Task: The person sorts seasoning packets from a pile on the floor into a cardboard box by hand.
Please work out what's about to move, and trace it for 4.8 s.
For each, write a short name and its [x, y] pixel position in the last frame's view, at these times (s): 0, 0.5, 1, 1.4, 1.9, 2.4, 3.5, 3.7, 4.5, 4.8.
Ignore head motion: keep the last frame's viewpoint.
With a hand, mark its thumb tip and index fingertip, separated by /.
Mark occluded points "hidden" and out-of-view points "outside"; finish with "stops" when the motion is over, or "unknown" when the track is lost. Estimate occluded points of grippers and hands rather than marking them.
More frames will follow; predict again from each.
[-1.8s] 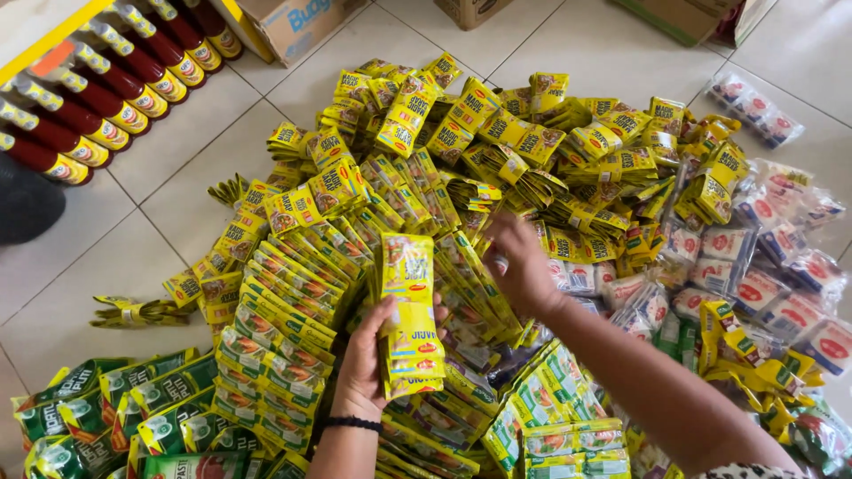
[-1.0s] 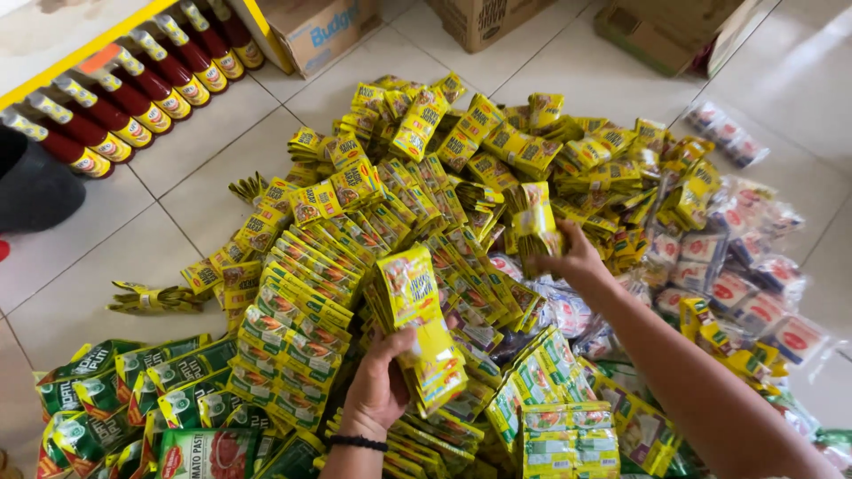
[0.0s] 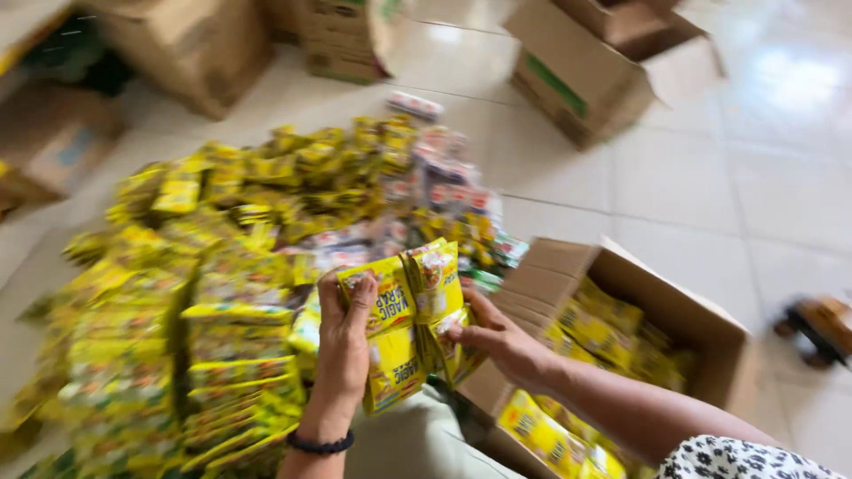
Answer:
yellow Magic Sarap packet bundle: [383, 333] [571, 389] [584, 394] [598, 412] [590, 375] [614, 300] [606, 308] hidden hidden hidden
yellow Magic Sarap packet bundle: [439, 306] [630, 375] [663, 375] [647, 403] [663, 409] stops
left hand: [367, 286]/[364, 277] [577, 359]/[554, 326] [581, 356]/[564, 331] [585, 361]/[566, 337] [571, 353]/[554, 332] [568, 346]/[537, 329] [558, 358]/[538, 344] [523, 341]/[521, 340] [227, 349]/[231, 352] [240, 277]/[244, 277]
right hand: [450, 323]/[441, 294] [636, 416]/[628, 379] [663, 396]/[682, 372] [633, 404]/[650, 383] [623, 408]/[609, 381] [640, 321]/[642, 312] [605, 309]/[602, 283] [548, 306]/[544, 289] [274, 273]/[276, 273] [272, 243]/[276, 244]

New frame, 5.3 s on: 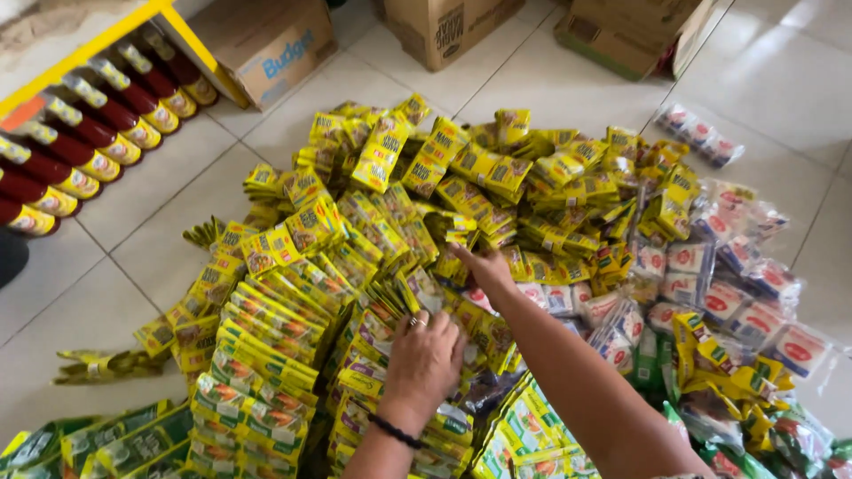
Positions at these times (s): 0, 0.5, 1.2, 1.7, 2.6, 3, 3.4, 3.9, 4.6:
yellow Magic Sarap packet bundle: [455, 262] [468, 276] [404, 298] [411, 305] outside outside outside outside outside
yellow Magic Sarap packet bundle: [450, 225] [450, 225] [450, 225] [456, 253] outside hidden outside outside outside
left hand: [465, 336]/[451, 336] [449, 334]/[433, 328] [395, 324]/[407, 320] [409, 334]/[386, 306] outside unknown
right hand: [453, 245]/[463, 258] [485, 275]/[493, 277] [467, 251]/[480, 212] [455, 267]/[464, 240] outside unknown

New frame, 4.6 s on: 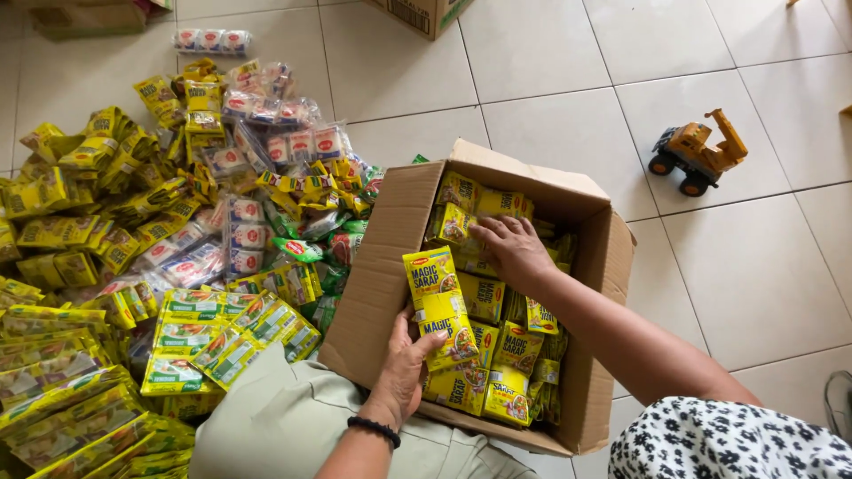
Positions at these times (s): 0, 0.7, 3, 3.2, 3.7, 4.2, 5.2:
yellow Magic Sarap packet bundle: [441, 306] [454, 294] hidden hidden hidden hidden hidden
yellow Magic Sarap packet bundle: [44, 216] [44, 216] [44, 216] [44, 216] [31, 221] [8, 249] outside
left hand: [442, 334]/[426, 300] [467, 342]/[459, 312] outside [31, 331]/[49, 337] [46, 292]/[61, 284] [15, 297]/[61, 285] outside/[3, 318]
right hand: [484, 257]/[471, 227] [471, 287]/[460, 263] [101, 292]/[112, 287] [120, 258]/[130, 251] [131, 230]/[124, 196] [111, 253]/[132, 231] [67, 226]/[97, 213]

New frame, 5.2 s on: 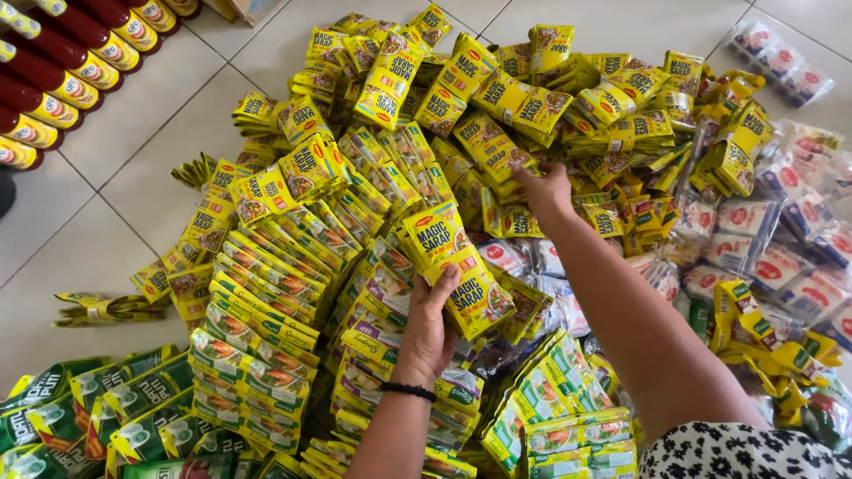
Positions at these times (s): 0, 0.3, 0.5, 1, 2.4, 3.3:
yellow Magic Sarap packet bundle: [453, 270] [453, 269] [449, 275] outside outside outside
yellow Magic Sarap packet bundle: [495, 153] [511, 184] [541, 202] [629, 459] outside outside
left hand: [451, 270]/[447, 253] [446, 271]/[442, 252] [444, 280]/[438, 255] outside/[529, 476] outside outside
right hand: [516, 165]/[536, 165] [533, 195]/[525, 200] [559, 249]/[551, 219] outside/[630, 448] outside outside

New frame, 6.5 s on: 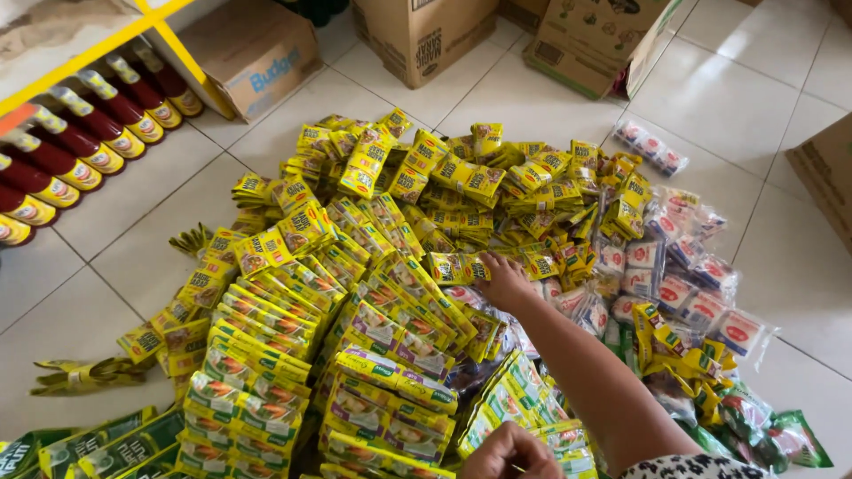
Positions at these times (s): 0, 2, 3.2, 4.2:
long yellow Magic Sarap sachet strip: [487, 267] [503, 428] outside outside
right hand: [476, 282]/[482, 251] [526, 452]/[516, 390] outside/[425, 469] outside

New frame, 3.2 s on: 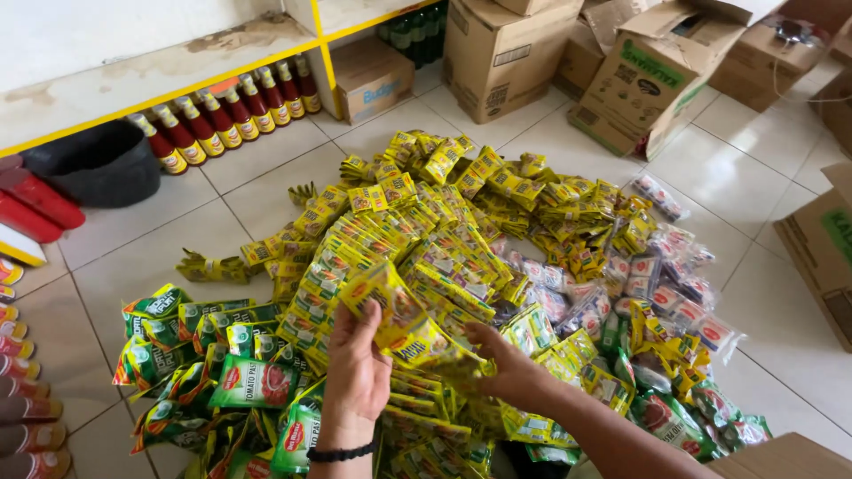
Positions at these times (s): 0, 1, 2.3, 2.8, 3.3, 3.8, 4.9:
long yellow Magic Sarap sachet strip: [410, 333] [435, 307] [386, 311] [398, 320] [475, 334] [478, 345] [425, 345]
left hand: [371, 305]/[366, 280] [423, 322]/[408, 281] [343, 304]/[347, 281] [368, 305]/[354, 282] [437, 339]/[457, 319] [476, 351]/[478, 335] [387, 309]/[370, 287]
right hand: [477, 377]/[471, 323] [486, 363]/[474, 329] [496, 357]/[486, 322] [507, 371]/[497, 340] [496, 327]/[503, 299] [478, 329]/[513, 314] [488, 368]/[477, 340]

